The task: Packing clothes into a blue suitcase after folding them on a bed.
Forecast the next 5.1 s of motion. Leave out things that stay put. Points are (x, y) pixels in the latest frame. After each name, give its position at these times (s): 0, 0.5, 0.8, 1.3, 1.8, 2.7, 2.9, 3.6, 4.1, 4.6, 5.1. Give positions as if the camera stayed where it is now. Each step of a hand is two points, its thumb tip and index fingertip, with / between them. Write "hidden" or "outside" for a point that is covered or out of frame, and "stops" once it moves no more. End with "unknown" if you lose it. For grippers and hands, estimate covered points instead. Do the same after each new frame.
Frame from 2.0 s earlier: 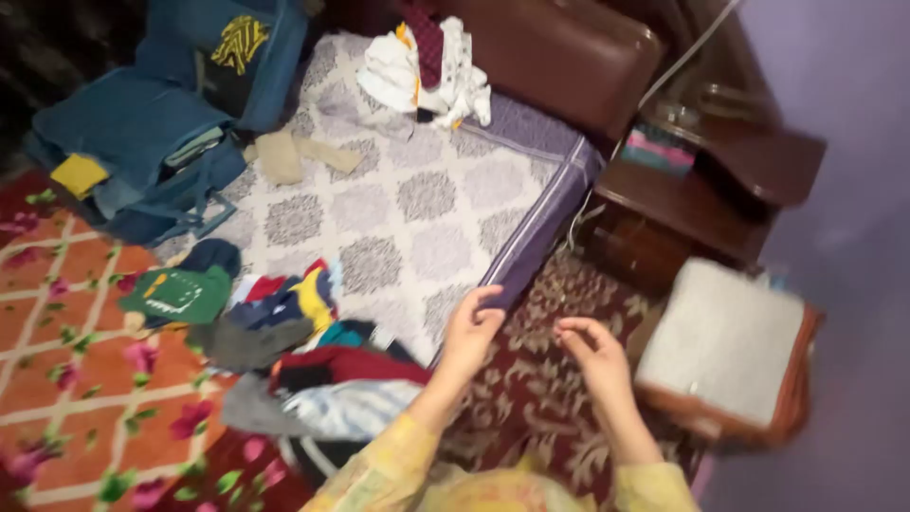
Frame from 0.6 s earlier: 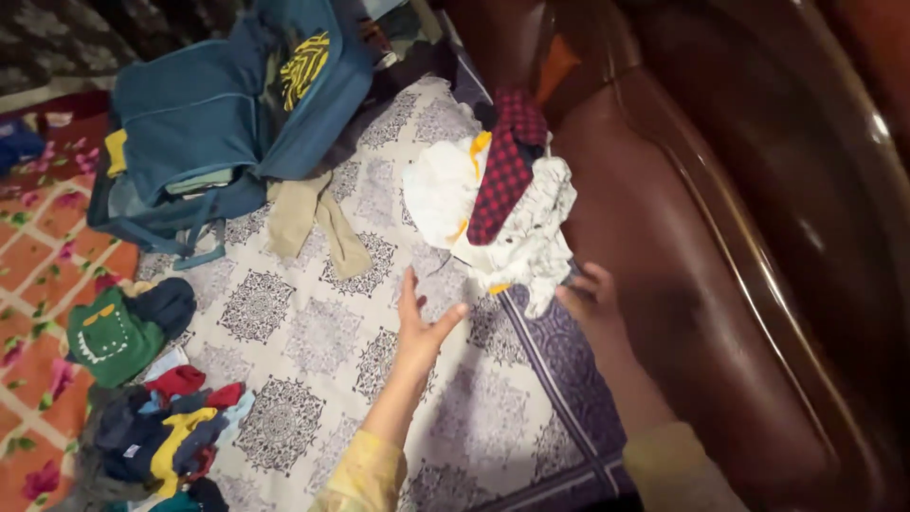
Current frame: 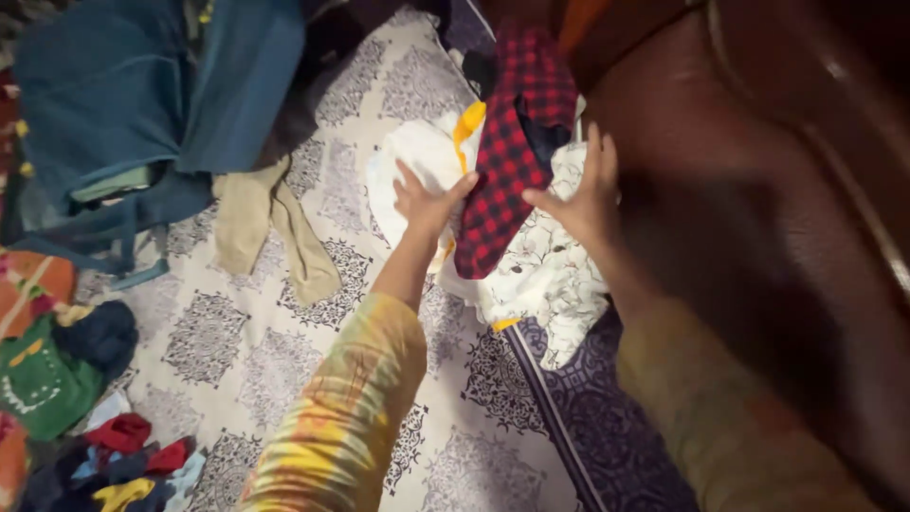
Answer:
bundle of clothes with red plaid garment: (505, 192) (493, 187) (417, 292) (402, 365) (392, 318) (549, 433) outside outside outside outside outside
white vest with black branch pattern: (557, 270) (502, 301) (473, 325) (422, 366) (370, 409) (678, 433) outside outside outside outside outside
left hand: (476, 180)/(394, 161) (456, 227)/(443, 192) (382, 352)/(394, 337) (339, 427)/(332, 399) (352, 336)/(355, 343) outside/(626, 482) outside outside outside outside outside
right hand: (527, 197)/(596, 126) (488, 225)/(516, 197) (426, 385)/(449, 348) (376, 445)/(400, 399) (449, 346)/(500, 316) outside outside outside outside outside outside

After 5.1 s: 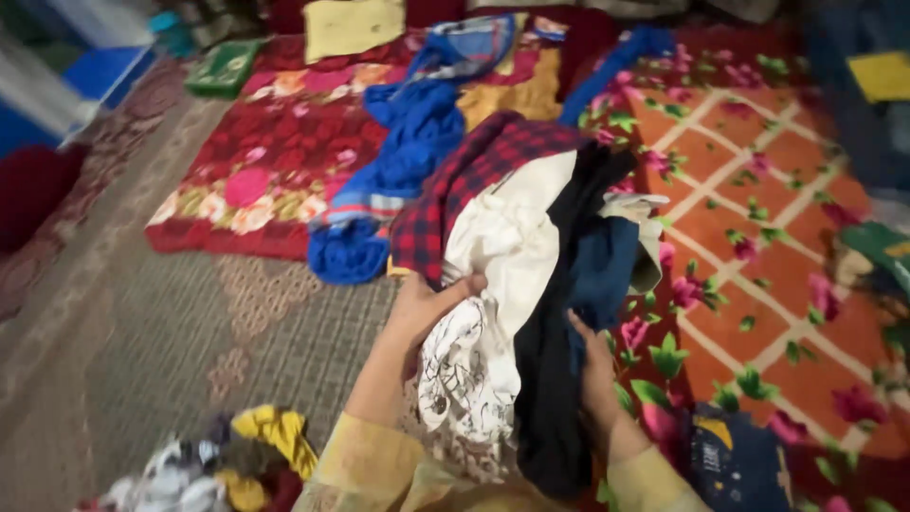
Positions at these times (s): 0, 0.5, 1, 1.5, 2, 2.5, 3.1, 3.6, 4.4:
bundle of clothes with red plaid garment: (526, 270) (686, 265) (875, 412) outside stops
white vest with black branch pattern: (466, 381) (546, 288) (712, 312) (691, 322) stops
left hand: (482, 280)/(442, 233) (586, 181)/(570, 159) (844, 244)/outside (727, 178)/(779, 171) (773, 48)/(814, 45) outside outside outside outside
right hand: (582, 318)/(573, 306) (665, 319)/(647, 311) (771, 360)/(783, 351) (713, 273)/(709, 272) (797, 98)/(802, 103) outside outside outside outside

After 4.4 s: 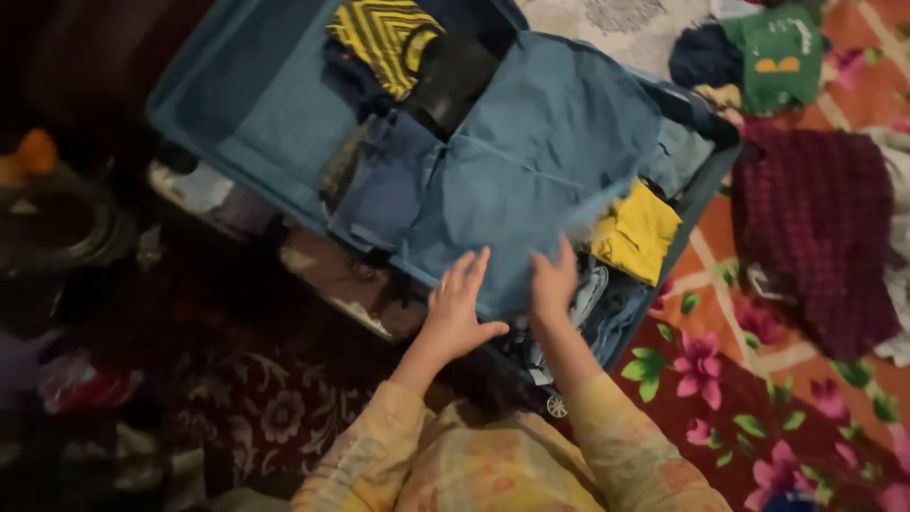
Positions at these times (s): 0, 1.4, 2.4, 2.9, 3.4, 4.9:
folded light green shirt: hidden (582, 65) (635, 68) (636, 55) (631, 69) outside
blue suitcase divider flap: (533, 171) (560, 182) stops
left hand: (505, 321)/(486, 249) (463, 222)/(474, 195) (493, 192)/(499, 170) (526, 187)/(532, 174) (525, 189)/(530, 176) (378, 29)/(433, 35)
right hand: (536, 255)/(557, 232) (506, 284)/(512, 275) (631, 118)/(651, 129) (620, 89)/(637, 81) (624, 95)/(640, 103) outside

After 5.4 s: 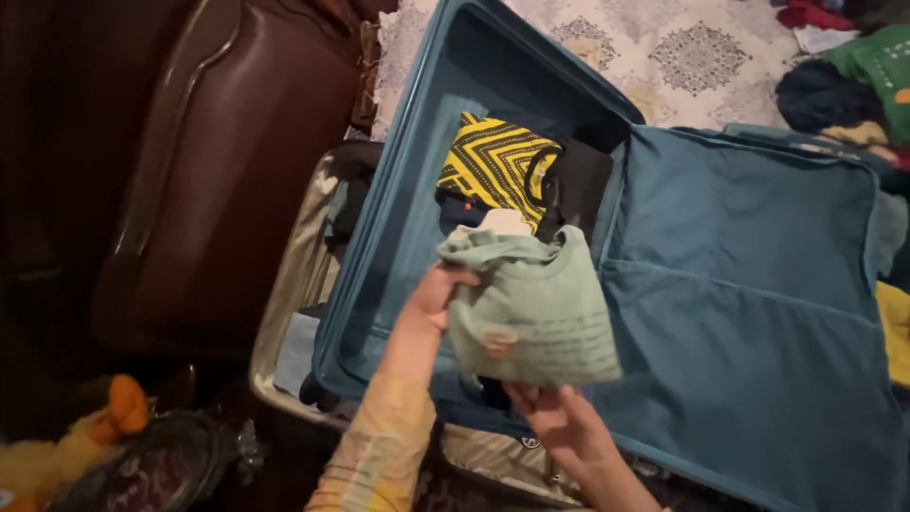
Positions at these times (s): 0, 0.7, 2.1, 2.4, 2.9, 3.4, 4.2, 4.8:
folded light green shirt: (529, 310) (519, 161) (505, 183) stops
left hand: (475, 283)/(489, 246) (544, 124)/(566, 59) (556, 295)/(530, 241) (726, 491)/(723, 415) outside outside outside outside
right hand: (565, 387)/(546, 358) (526, 198)/(518, 192) (545, 352)/(577, 306) (727, 484)/(779, 453) outside outside outside outside

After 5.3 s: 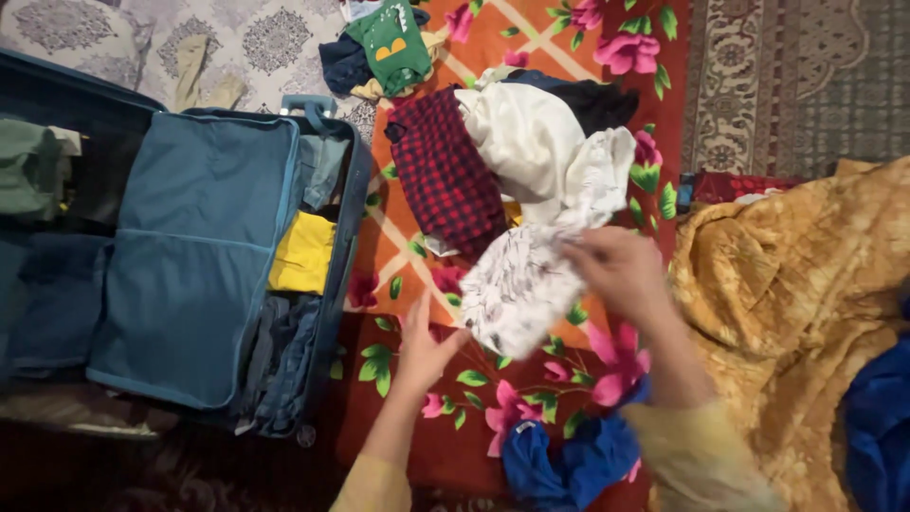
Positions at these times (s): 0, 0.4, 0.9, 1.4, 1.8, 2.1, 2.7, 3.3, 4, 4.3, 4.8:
white vest with black branch pattern: (523, 284) (580, 399) (545, 410) (579, 415) (509, 433) (481, 378) (509, 378) (504, 389) (514, 361) stops
left hand: (465, 334)/(426, 288) (513, 397)/(480, 308) (411, 472)/(446, 440) (446, 425)/(453, 418) (407, 372)/(408, 363) (408, 420)/(402, 402) (426, 428)/(395, 402) (402, 433)/(396, 422) (463, 353)/(440, 335) (452, 365)/(437, 354) (432, 349)/(424, 341)
right hand: (566, 252)/(570, 250) (625, 417)/(602, 400) (606, 504)/(586, 461) outside (578, 389)/(602, 367) (535, 401)/(544, 388) (605, 385)/(603, 379) (525, 494)/(518, 487) (565, 416)/(579, 414) (567, 392)/(576, 390) (570, 402)/(584, 389)

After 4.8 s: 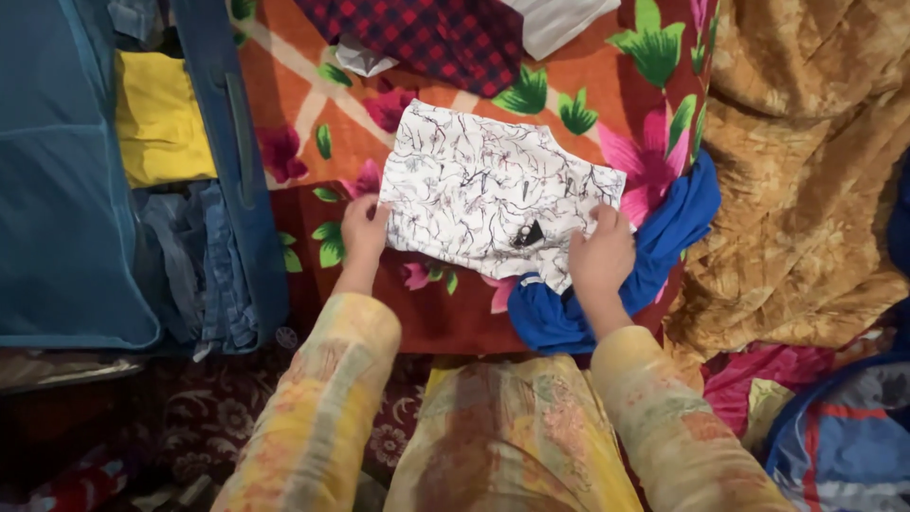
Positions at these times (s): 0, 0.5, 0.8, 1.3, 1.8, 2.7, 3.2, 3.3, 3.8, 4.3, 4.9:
white vest with black branch pattern: (498, 196) (495, 193) (533, 201) (548, 212) (476, 252) outside outside outside outside outside outside
left hand: (388, 207)/(377, 199) (411, 194)/(396, 177) (516, 251)/(502, 210) (520, 238)/(512, 204) (461, 255)/(473, 230) outside outside outside outside outside outside
right hand: (578, 233)/(596, 212) (469, 252)/(465, 211) (558, 206)/(533, 190) (575, 216)/(606, 208) (540, 233)/(540, 203) outside outside outside outside outside outside

